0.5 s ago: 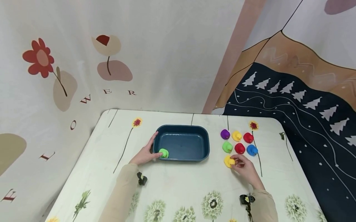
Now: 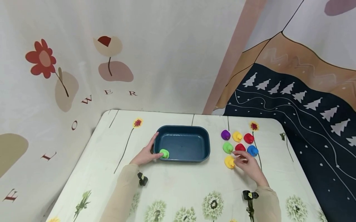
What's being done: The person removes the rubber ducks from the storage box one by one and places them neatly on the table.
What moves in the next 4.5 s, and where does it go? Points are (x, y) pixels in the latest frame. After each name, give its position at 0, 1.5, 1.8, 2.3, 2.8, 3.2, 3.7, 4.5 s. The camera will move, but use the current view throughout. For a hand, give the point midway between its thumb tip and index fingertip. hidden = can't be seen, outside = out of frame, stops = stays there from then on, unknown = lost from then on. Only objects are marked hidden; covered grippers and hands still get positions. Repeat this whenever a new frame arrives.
green rubber duck: (164, 154) (164, 154) (164, 154) (164, 154) (164, 154) (164, 154) (165, 154) (171, 150)
right hand: (229, 158) (194, 150) (187, 151) (173, 153) (163, 154) (159, 154) (159, 155) (166, 151)

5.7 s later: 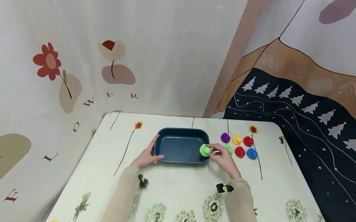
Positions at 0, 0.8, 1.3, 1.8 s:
green rubber duck: (205, 150) (223, 153) (236, 158) (242, 162)
right hand: (203, 150) (221, 153) (234, 158) (240, 161)

